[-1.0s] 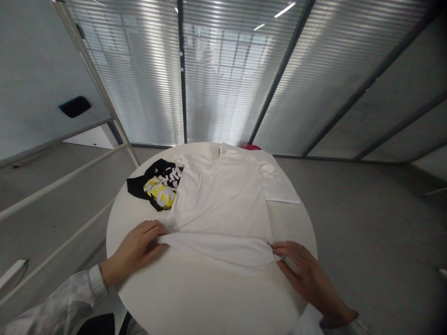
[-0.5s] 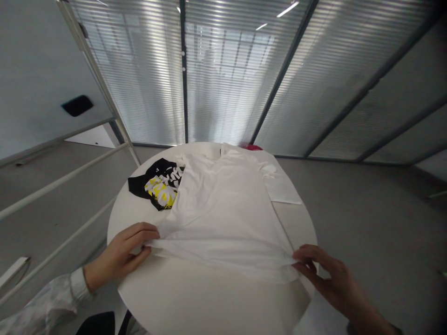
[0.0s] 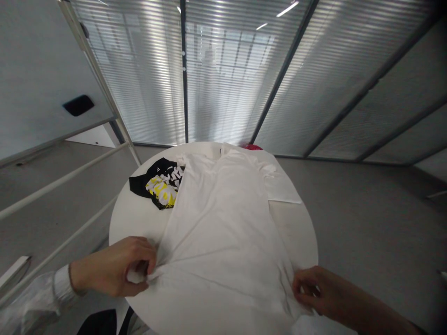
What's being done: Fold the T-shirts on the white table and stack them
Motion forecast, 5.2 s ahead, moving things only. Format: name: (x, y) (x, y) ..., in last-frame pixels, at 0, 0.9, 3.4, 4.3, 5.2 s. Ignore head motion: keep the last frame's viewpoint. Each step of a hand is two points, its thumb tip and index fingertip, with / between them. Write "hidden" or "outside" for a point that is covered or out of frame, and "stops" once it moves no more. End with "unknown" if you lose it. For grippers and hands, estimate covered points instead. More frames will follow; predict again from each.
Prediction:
left hand: (144, 280)/(146, 276) (176, 247)/(175, 237) unknown
right hand: (297, 294)/(298, 298) (276, 242)/(281, 247) (257, 159)/(263, 154) (235, 206)/(230, 197) (241, 203)/(237, 198)

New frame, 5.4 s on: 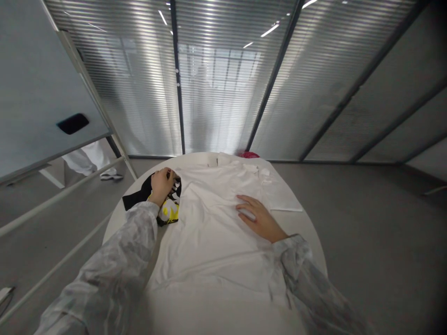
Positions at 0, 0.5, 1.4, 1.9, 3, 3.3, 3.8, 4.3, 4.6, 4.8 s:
white T-shirt: (217, 216) (218, 216) (218, 216) (220, 215) (223, 205) (220, 212) (221, 210) (223, 211) stops
left hand: (172, 172)/(172, 173) (171, 176)/(174, 177) (175, 176)/(172, 180) (191, 164)/(186, 160) (192, 140)/(191, 141) (206, 167)/(201, 160) (208, 232)/(212, 208) (198, 273)/(201, 249) (196, 278)/(194, 274) (195, 286)/(190, 282)
right hand: (241, 214)/(237, 210) (242, 214)/(237, 210) (241, 214)/(236, 211) (245, 161)/(245, 160) unknown

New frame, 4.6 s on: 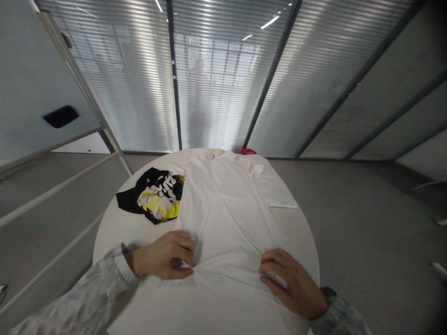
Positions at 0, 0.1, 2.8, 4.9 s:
left hand: (193, 276)/(191, 271) (191, 284)/(187, 280) (177, 163)/(171, 166) (181, 161)/(180, 160)
right hand: (263, 278)/(262, 277) (262, 276)/(265, 282) (267, 174)/(271, 168) (237, 161)/(242, 157)

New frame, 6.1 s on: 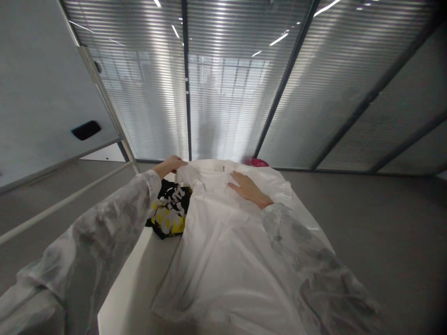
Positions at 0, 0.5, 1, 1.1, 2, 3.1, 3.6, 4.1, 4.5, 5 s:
white T-shirt: (227, 229) (227, 232) (225, 231) (226, 231) (228, 232) (237, 234) (237, 235) (237, 237) (236, 237) (232, 236)
left hand: (191, 165)/(185, 166) (217, 178)/(211, 173) (196, 225)/(185, 222) (196, 233)/(184, 229) (186, 261)/(180, 256) outside (177, 301)/(181, 298) (209, 305)/(220, 295) (213, 297)/(211, 295) (205, 297)/(203, 296)
right hand: (229, 184)/(229, 175) (226, 174)/(228, 172) (227, 181)/(228, 180) (229, 176)/(230, 176) (241, 176)/(244, 169) (246, 178)/(250, 168) (243, 178)/(245, 168) (242, 178)/(243, 170) (234, 184)/(233, 176) (210, 186)/(213, 180)

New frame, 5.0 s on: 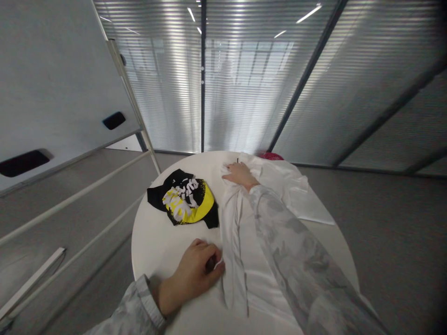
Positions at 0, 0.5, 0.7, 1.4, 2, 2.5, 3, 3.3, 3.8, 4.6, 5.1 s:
white T-shirt: (244, 221) (230, 213) (228, 216) (225, 214) (231, 214) (233, 210) (236, 213) stops
left hand: (219, 266)/(218, 265) (202, 246)/(199, 250) (195, 240)/(193, 244) (176, 238)/(173, 240) (193, 247)/(191, 250) (198, 243)/(198, 244) (216, 279)/(218, 276) (212, 208)/(210, 204) (229, 169)/(226, 167) (220, 174)/(214, 169) (227, 180)/(225, 179)
right hand: (224, 176)/(227, 170) (225, 142)/(226, 141) (217, 157)/(217, 152) (231, 178)/(229, 172) (240, 172)/(237, 168) (247, 160)/(243, 155) (251, 171)/(250, 167) (253, 172)/(255, 167) (249, 180)/(250, 173) (245, 181)/(246, 172) (242, 184)/(242, 180)

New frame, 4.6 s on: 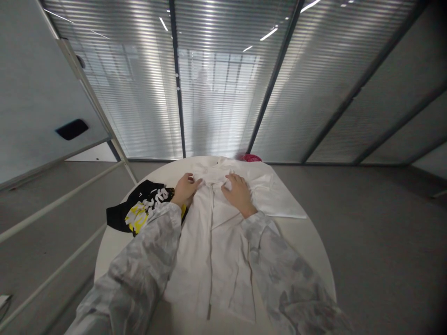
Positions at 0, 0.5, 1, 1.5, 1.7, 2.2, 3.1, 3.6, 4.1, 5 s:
left hand: (200, 181)/(194, 176) (207, 187)/(204, 185) (205, 194)/(206, 194) (206, 208)/(205, 203) (204, 216)/(204, 202) (203, 192)/(191, 190) (198, 180)/(194, 178) (198, 180)/(195, 177) (220, 190)/(217, 183) (220, 173)/(213, 172)
right hand: (225, 186)/(225, 176) (222, 189)/(222, 185) (226, 185)/(224, 184) (227, 184)/(224, 182) (230, 185)/(229, 180) (245, 186)/(253, 178) (263, 175)/(263, 170) (234, 180)/(227, 177) (230, 183)/(228, 183) (229, 188)/(230, 186)

